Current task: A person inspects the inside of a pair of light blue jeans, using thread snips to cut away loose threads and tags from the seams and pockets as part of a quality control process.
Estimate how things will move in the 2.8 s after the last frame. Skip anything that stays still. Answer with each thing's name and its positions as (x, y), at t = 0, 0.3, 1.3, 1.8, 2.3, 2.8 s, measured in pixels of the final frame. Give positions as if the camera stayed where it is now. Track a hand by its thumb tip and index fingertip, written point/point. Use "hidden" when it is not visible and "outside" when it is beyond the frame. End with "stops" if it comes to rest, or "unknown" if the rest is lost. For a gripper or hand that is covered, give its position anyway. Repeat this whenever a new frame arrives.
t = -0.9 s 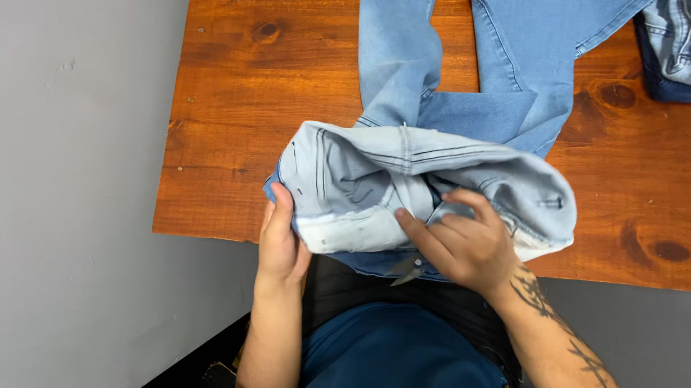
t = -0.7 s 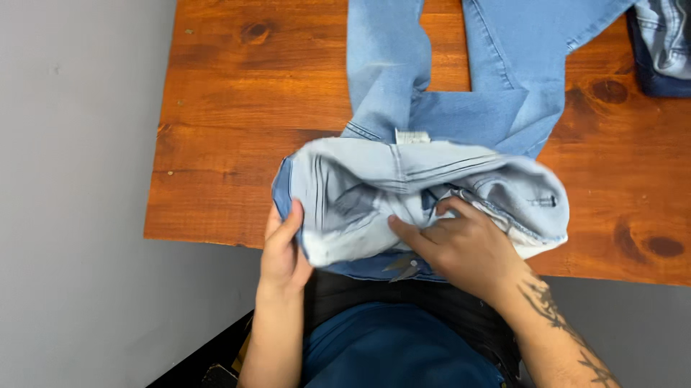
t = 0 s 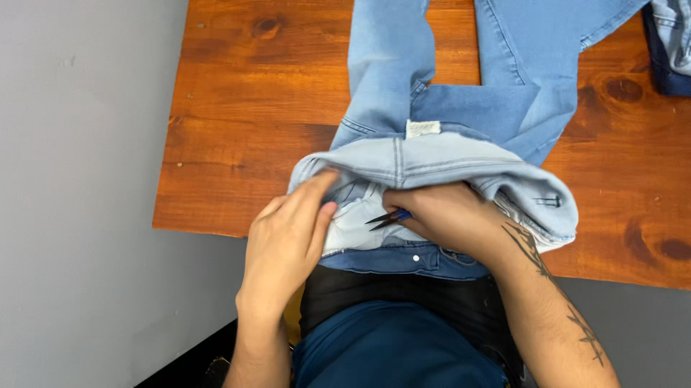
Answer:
thread snips with blue handle: (395, 217) (404, 222) (342, 210) (325, 217) (323, 221) (334, 227)
left hand: (327, 210)/(330, 177) (347, 221)/(331, 173) (309, 206)/(309, 212) (292, 229)/(293, 235) (294, 229)/(295, 237) (303, 241)/(306, 252)
right hand: (401, 225)/(400, 219) (401, 222)/(385, 216) (333, 231)/(369, 228) (315, 237)/(355, 241) (317, 240)/(348, 248) (339, 246)/(363, 254)

